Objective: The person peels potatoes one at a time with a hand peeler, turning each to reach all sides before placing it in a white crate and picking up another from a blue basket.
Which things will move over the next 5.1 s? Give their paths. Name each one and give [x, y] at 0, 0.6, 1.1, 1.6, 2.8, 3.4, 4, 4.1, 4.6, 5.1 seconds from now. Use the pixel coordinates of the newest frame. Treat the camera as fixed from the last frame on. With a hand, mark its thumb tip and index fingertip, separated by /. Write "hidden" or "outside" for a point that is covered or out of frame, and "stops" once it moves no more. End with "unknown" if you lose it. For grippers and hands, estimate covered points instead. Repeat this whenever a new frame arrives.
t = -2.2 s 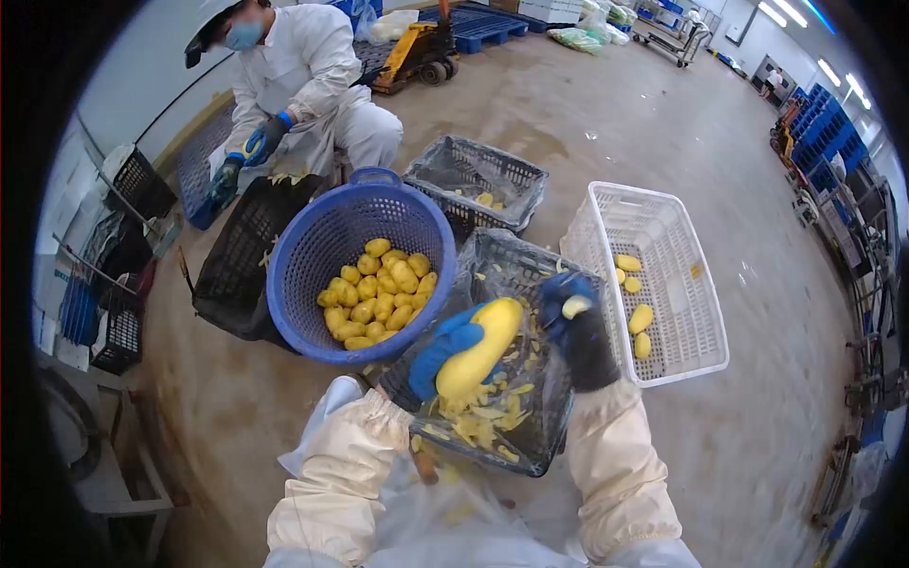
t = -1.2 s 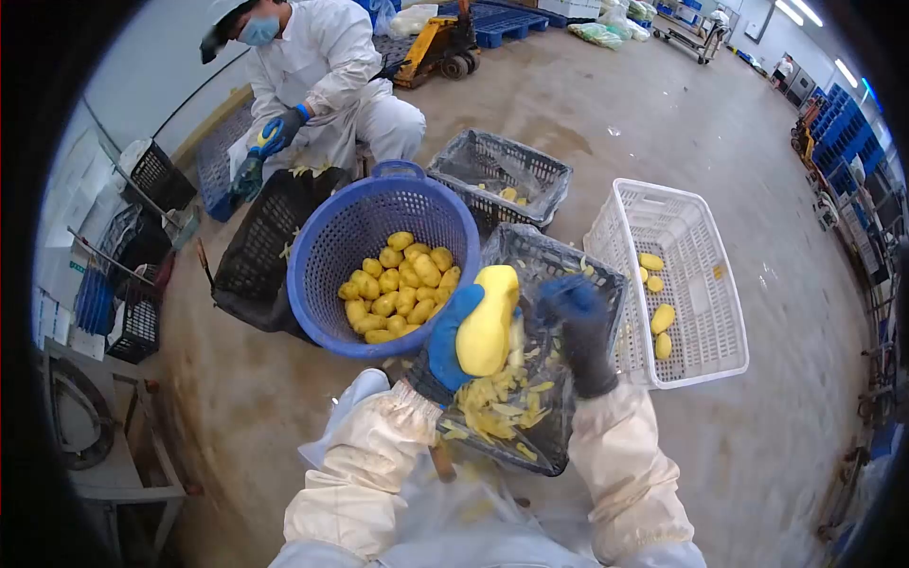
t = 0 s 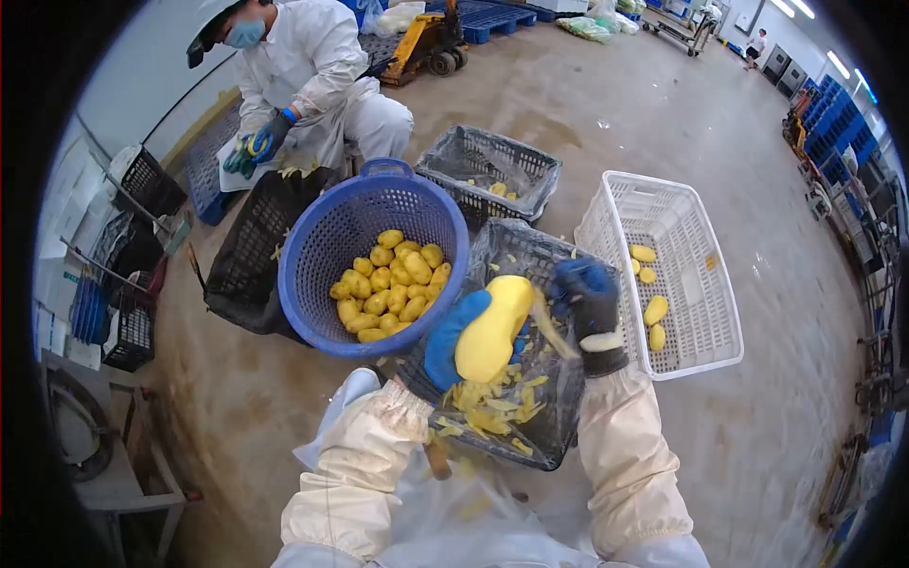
large long yellow potato: [493, 328] [494, 334] [488, 322] [486, 323] [462, 300] [485, 314] [487, 308] [497, 332] [479, 309] [485, 318]
metal hand peeler: [554, 287] [563, 282] [555, 289] [515, 298] [491, 319] [527, 292] [488, 340] [555, 284] [501, 331] [480, 335]
left hand: [478, 293]/[510, 294] [493, 319]/[521, 308] [469, 292]/[508, 289] [473, 291]/[503, 285] [445, 275]/[464, 273] [470, 286]/[503, 284] [476, 289]/[508, 286] [485, 304]/[508, 298] [459, 285]/[503, 285] [466, 293]/[506, 292]
right hand: [540, 292]/[542, 289] [586, 270]/[572, 271] [567, 284]/[559, 283] [536, 295]/[531, 296] [507, 308]/[510, 300] [529, 286]/[529, 288] [510, 323]/[508, 320] [554, 278]/[551, 289] [529, 317]/[525, 308] [508, 320]/[506, 319]

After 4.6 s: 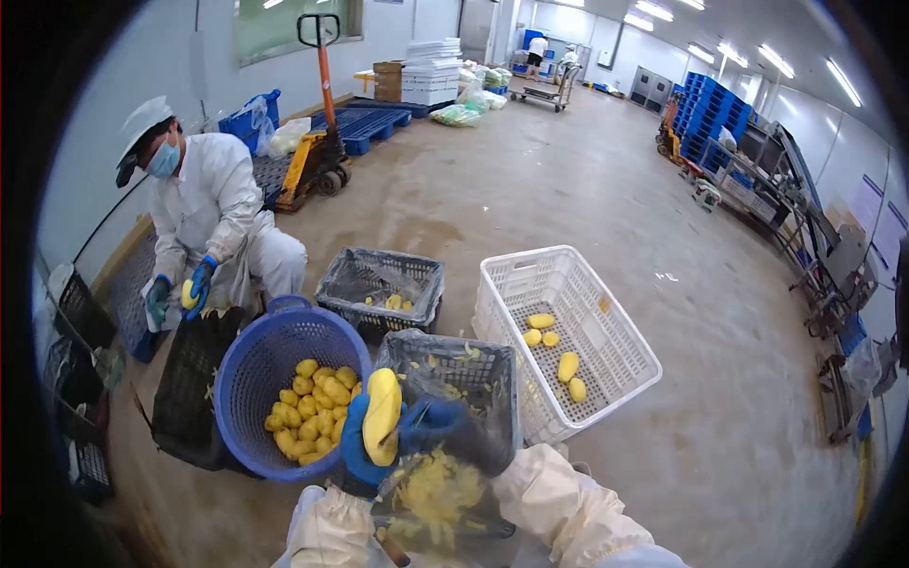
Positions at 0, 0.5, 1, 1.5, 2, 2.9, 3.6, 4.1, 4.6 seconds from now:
large long yellow potato: [382, 416] [387, 423] [398, 429] [400, 426] [378, 415] [402, 428] [387, 416] [407, 435] [405, 434]
metal hand peeler: [399, 430] [386, 437] [424, 392] [432, 383] [392, 421] [453, 369] [426, 382] [461, 360] [471, 359]
left hand: [360, 400]/[397, 392] [366, 406]/[400, 397] [381, 409]/[414, 404] [391, 418]/[414, 397] [362, 398]/[382, 391] [381, 406]/[409, 400] [367, 401]/[397, 393] [390, 422]/[421, 416] [380, 414]/[422, 414]
right hand: [418, 414]/[415, 407] [404, 420]/[404, 419] [439, 369]/[433, 377] [451, 371]/[446, 369] [400, 419]/[405, 419] [440, 374]/[438, 376] [419, 388]/[419, 391] [460, 361]/[452, 363] [469, 360]/[463, 365]

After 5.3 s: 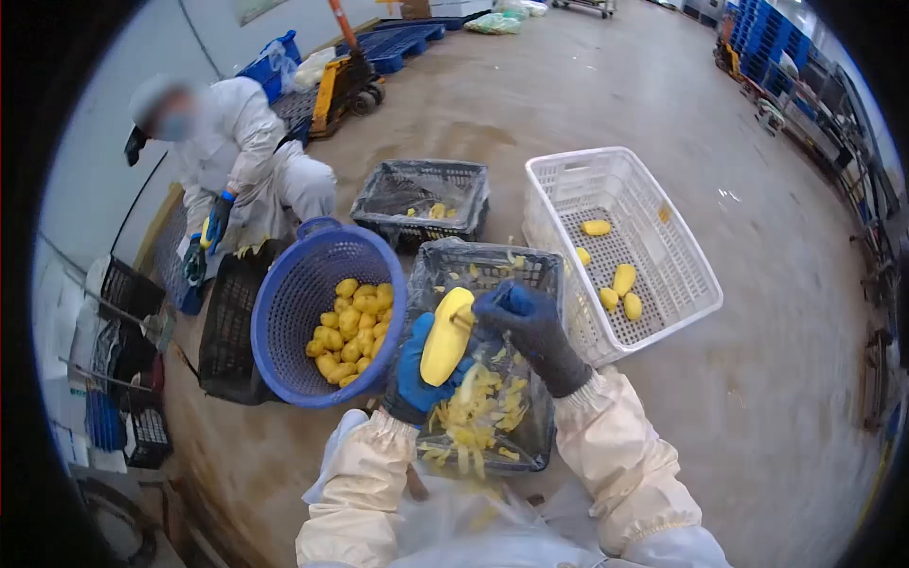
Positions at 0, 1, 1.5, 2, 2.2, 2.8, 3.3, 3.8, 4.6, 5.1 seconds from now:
yellow potato with dark blemish: hidden hidden hidden [331, 324] [354, 337] [406, 360] [388, 347] [410, 358] [384, 324] [401, 354]
metal hand peeler: [469, 318] [451, 311] [421, 313] [393, 333] [363, 385] [462, 291] [387, 381] [467, 292] [429, 332] [426, 332]
left hand: [425, 319]/[461, 319] [333, 322]/[333, 324] [358, 371]/[352, 370] [323, 303]/[341, 302] [336, 319]/[362, 313] [379, 336]/[416, 328] [375, 332]/[401, 321] [394, 343]/[412, 331] [346, 318]/[367, 303] [375, 333]/[417, 326]
right hand: [482, 308]/[483, 307] [453, 313]/[457, 311] [422, 313]/[429, 307] [395, 333]/[401, 327] [365, 386]/[373, 373] [458, 288]/[459, 290] [400, 364]/[404, 363] [459, 282]/[454, 279] [445, 304]/[432, 311] [445, 305]/[433, 308]

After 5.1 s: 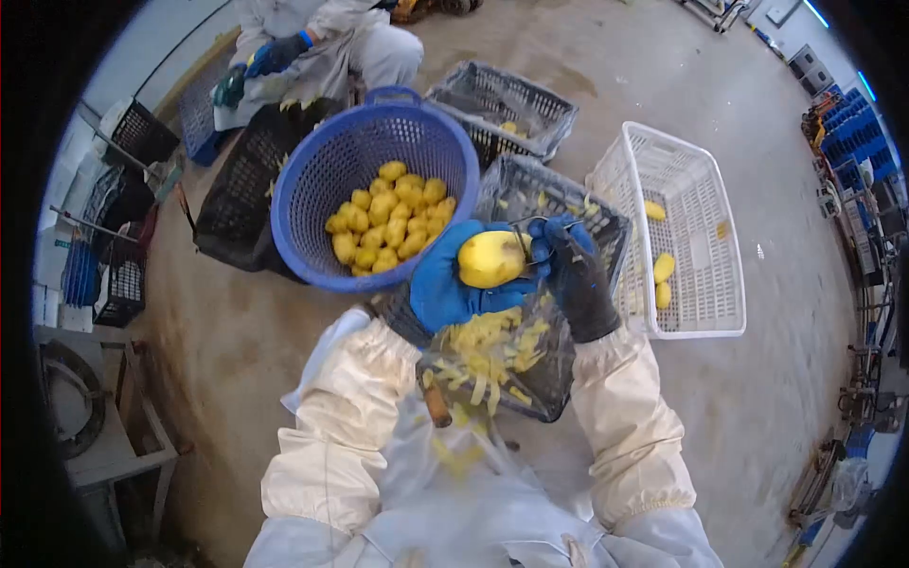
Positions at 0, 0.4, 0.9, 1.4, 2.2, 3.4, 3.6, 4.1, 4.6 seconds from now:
yellow potato with dark blemish: [493, 258] [407, 217] [389, 205] [475, 142] [485, 82] [497, 85] [482, 79] [475, 101] [492, 93]
metal hand peeler: [530, 244] [435, 372] hidden hidden hidden hidden hidden hidden hidden
wooden-handled knife: [435, 399] [435, 399] [505, 377] [498, 174] [514, 82] [525, 102] [534, 116] [495, 124] [523, 105]
left hand: [474, 224]/[520, 234] [377, 191]/[415, 179] [360, 184]/[394, 170] [454, 122]/[487, 121] [471, 66]/[486, 68] [488, 71]/[497, 74] [469, 66]/[481, 68] [457, 89]/[473, 91] [474, 76]/[489, 81]
right hand: [565, 224]/[546, 222] [452, 373]/[443, 371] [489, 363]/[486, 349] [524, 201]/[524, 165] [516, 91]/[522, 87] [529, 107]/[533, 106] [534, 112]/[535, 120] [506, 140]/[512, 121] [522, 116]/[525, 107]

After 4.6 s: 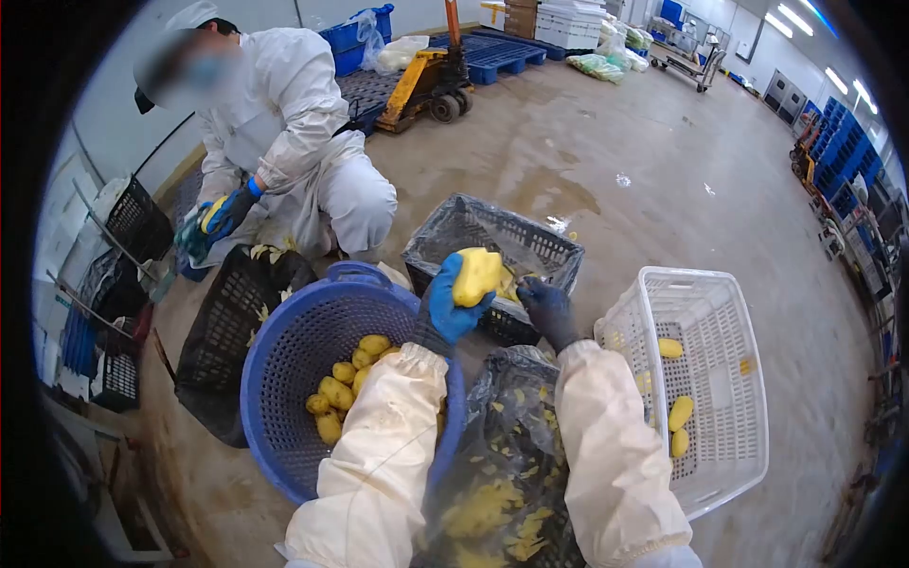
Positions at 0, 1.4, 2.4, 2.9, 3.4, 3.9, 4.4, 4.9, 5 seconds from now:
yellow potato with dark blemish: [476, 275] [453, 282] [482, 258] [454, 290] [484, 300] [481, 278] [464, 299] [422, 454] [408, 492]
wooden-handled knife: [517, 281] [509, 312] [515, 269] [544, 288] [514, 341] [520, 291] [544, 298] [622, 495] [615, 542]
left hand: [452, 255]/[472, 255] [430, 267]/[449, 266] [466, 239]/[486, 243] [431, 263]/[463, 262] [466, 281]/[494, 280] [484, 271]/[493, 261] [445, 273]/[477, 278] [392, 425]/[444, 428] [373, 466]/[425, 468]
right hand: [516, 296]/[520, 281] [515, 320]/[523, 299] [515, 280]/[518, 274] [539, 294]/[543, 294] [524, 362]/[532, 329] [525, 304]/[530, 282] [540, 300]/[545, 308] [614, 503]/[611, 498] [610, 536]/[604, 529]

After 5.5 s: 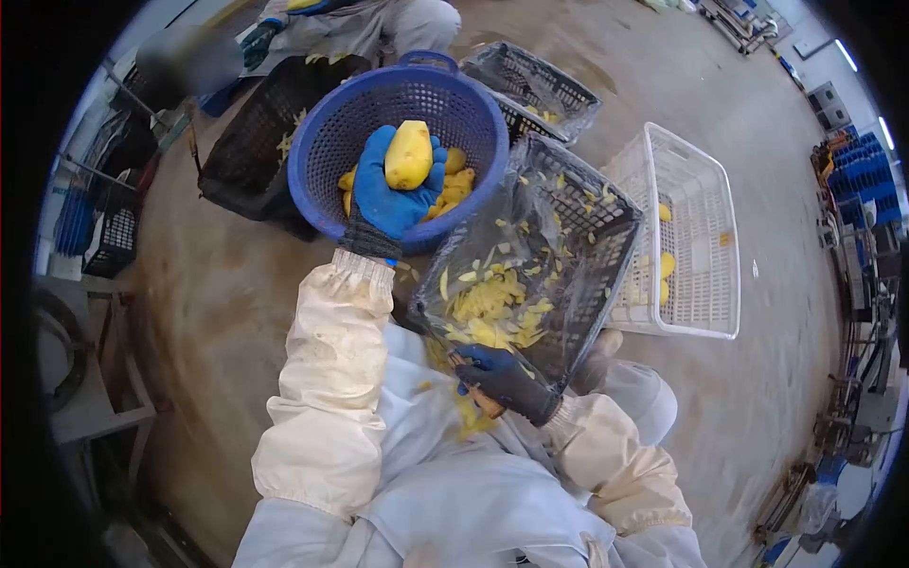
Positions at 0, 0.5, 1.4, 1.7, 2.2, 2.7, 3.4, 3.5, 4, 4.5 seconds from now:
yellow potato with dark blemish: [408, 155] [417, 159] [509, 191] [512, 194] [527, 195] [522, 206] [516, 197] [512, 195] [517, 202] [524, 219]
metal hand peeler: hidden [470, 283] [514, 210] [526, 210] [522, 214] [560, 210] [591, 202] [513, 222] [560, 200] [572, 192]
wooden-handled knife: [470, 389] [440, 372] stops
left hand: [385, 132]/[421, 130] [400, 138]/[417, 134] [498, 177]/[513, 174] [514, 191]/[522, 180] [524, 188]/[541, 180] [526, 191]/[540, 182] [514, 174]/[540, 180] [517, 181]/[534, 179] [532, 192]/[545, 192] [532, 182]/[539, 171]
right hand: [458, 375]/[456, 359] [465, 300]/[473, 274] [544, 194]/[538, 199] [550, 197]/[548, 202] [553, 203]/[550, 210] [571, 200]/[566, 204] [609, 190]/[601, 196] [559, 203]/[554, 210] [597, 186]/[590, 193] [616, 189]/[597, 192]

